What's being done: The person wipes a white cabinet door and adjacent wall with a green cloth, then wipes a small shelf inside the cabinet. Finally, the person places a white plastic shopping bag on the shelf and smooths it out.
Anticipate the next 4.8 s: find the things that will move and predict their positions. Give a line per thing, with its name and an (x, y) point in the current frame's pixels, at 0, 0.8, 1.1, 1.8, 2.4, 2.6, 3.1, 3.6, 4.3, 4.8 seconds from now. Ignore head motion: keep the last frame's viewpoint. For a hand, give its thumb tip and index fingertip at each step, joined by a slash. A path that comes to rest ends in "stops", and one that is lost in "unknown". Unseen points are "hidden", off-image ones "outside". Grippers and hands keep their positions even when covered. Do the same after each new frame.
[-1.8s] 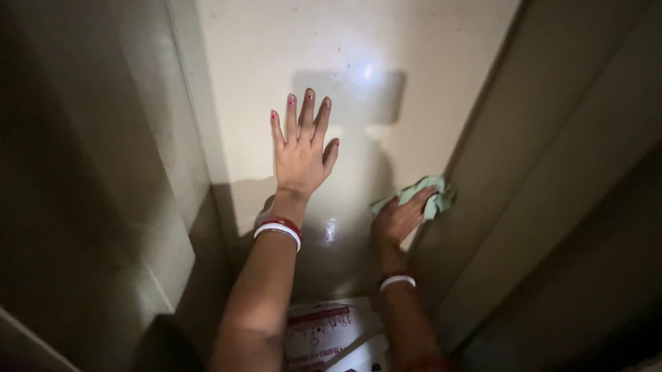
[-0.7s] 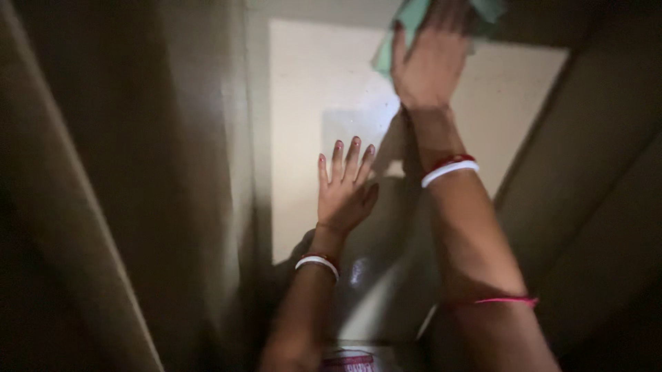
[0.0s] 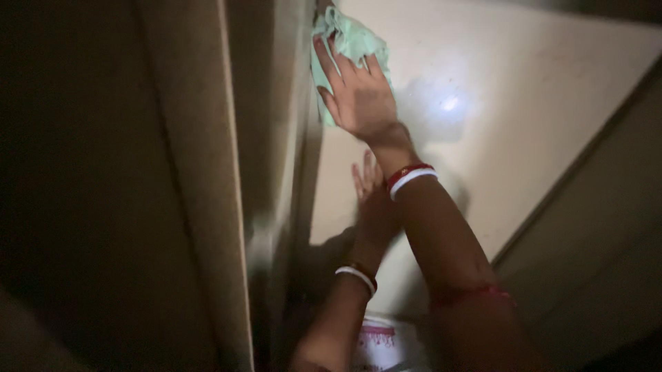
light green cloth: (350, 50) (340, 204) (359, 181) (501, 157) (508, 239) (506, 245) (469, 296) (444, 323) (467, 220) (328, 207)
left hand: (414, 186)/(397, 159) (359, 222)/(337, 200) (376, 225)/(354, 197) (382, 248)/(358, 215) (385, 264)/(365, 227) (383, 270)/(364, 231) (383, 270)/(364, 232) (383, 267)/(364, 230) (381, 274)/(362, 234) (336, 283)/(311, 257)
right hand: (322, 92)/(323, 40) (327, 231)/(323, 204) (344, 204)/(351, 176) (477, 151)/(527, 147) (486, 228)/(528, 233) (483, 236)/(526, 241) (457, 279)/(487, 292) (441, 306)/(465, 320) (437, 217)/(477, 208) (317, 232)/(307, 212)

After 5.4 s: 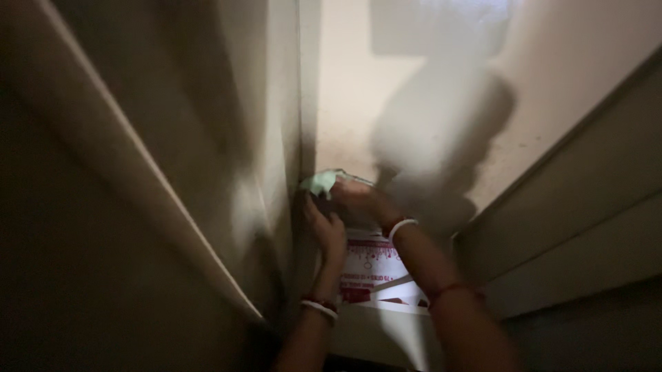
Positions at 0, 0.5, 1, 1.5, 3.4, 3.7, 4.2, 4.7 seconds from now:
light green cloth: (327, 182) (359, 214) (427, 200) (462, 240) outside outside outside outside
left hand: (332, 214)/(306, 195) (343, 215)/(322, 195) (382, 194)/(370, 176) (440, 203)/(436, 191) outside outside (194, 177)/(58, 95) (185, 195)/(43, 109)
right hand: (334, 201)/(327, 192) (366, 228)/(376, 223) (436, 193)/(432, 189) (508, 219)/(462, 203) unknown

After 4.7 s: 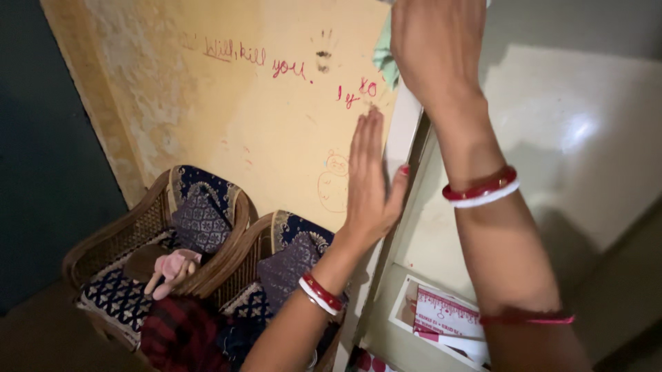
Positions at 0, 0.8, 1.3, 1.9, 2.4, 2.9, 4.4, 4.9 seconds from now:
light green cloth: (386, 54) (484, 78) (430, 72) (406, 209) (387, 307) (395, 314) hidden (433, 44)
left hand: (400, 164)/(375, 116) (387, 176)/(363, 127) (396, 179)/(382, 137) (384, 229)/(370, 192) (388, 263)/(365, 233) (374, 258)/(354, 224) (402, 159)/(388, 100) (404, 158)/(387, 109)
right hand: (406, 11)/(415, 18) (517, 66)/(505, 67) (431, 43)/(445, 35) (393, 234)/(385, 215) (379, 317)/(374, 312) (401, 318)/(396, 303) outside (413, 96)/(409, 72)

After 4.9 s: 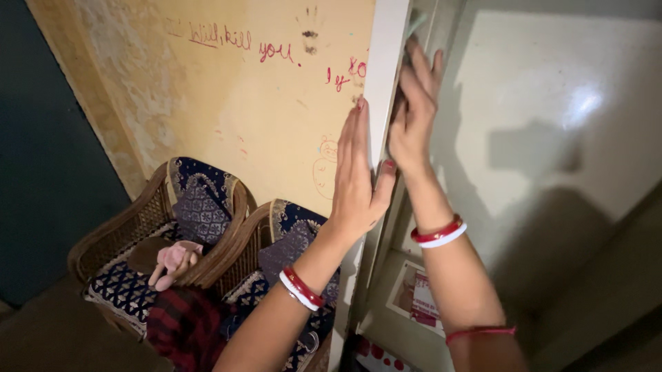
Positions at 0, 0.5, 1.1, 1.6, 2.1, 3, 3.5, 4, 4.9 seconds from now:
light green cloth: (416, 23) (384, 169) (366, 252) (362, 291) (358, 325) hidden hidden hidden (391, 124)
left hand: (385, 161)/(362, 107) (384, 165)/(380, 115) (357, 162)/(377, 120) (358, 164)/(381, 125) (353, 170)/(391, 132) (412, 188)/(423, 141) (400, 196)/(386, 165) (397, 195)/(384, 166) (385, 203)/(375, 172)
right hand: (394, 87)/(389, 58) (352, 192)/(362, 165) (358, 285)/(355, 271) (355, 322)/(352, 309) (356, 326)/(365, 307) unknown

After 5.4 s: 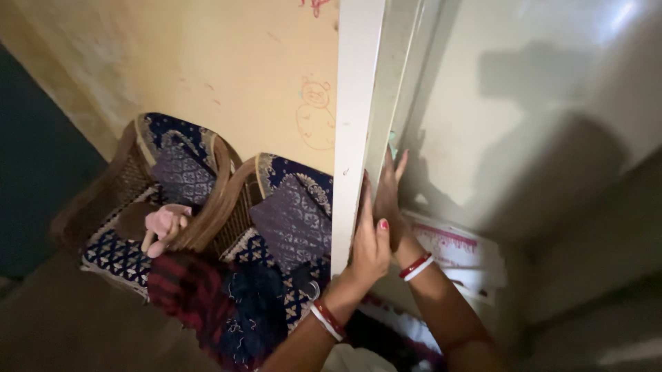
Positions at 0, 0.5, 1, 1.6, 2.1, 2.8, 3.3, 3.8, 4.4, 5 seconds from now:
light green cloth: (393, 145) (391, 198) hidden hidden (412, 243) (467, 50) hidden hidden (423, 65) (388, 171)
left hand: (382, 219)/(364, 183) (389, 237)/(379, 201) (380, 241)/(380, 204) (381, 248)/(383, 203) (382, 246)/(385, 205) (409, 209)/(419, 163) (401, 206)/(410, 167) (393, 205)/(404, 169) (403, 238)/(388, 200) (388, 281)/(371, 243)
right hand: (369, 170)/(383, 144) (368, 220)/(373, 196) (379, 249)/(386, 239) (373, 253)/(367, 250) (435, 233)/(424, 229) outside unknown

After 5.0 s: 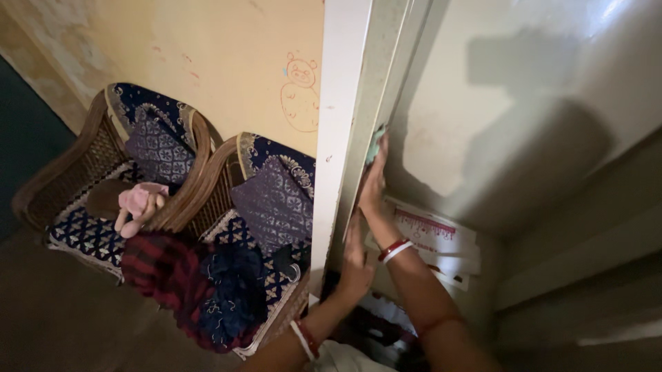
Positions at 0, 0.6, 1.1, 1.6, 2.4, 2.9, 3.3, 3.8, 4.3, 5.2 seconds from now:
light green cloth: (375, 145) (362, 218) (374, 258) (419, 247) outside outside outside outside outside hidden
left hand: (370, 253)/(356, 216) (354, 278)/(345, 246) (368, 253)/(360, 234) (412, 248)/(407, 239) (471, 128)/(469, 85) (456, 112)/(452, 73) (450, 116)/(449, 80) (443, 114)/(435, 75) (452, 117)/(441, 75) (446, 146)/(453, 111)
right hand: (353, 162)/(383, 140) (350, 231)/(357, 220) (377, 253)/(376, 235) (436, 252)/(441, 246) outside unknown

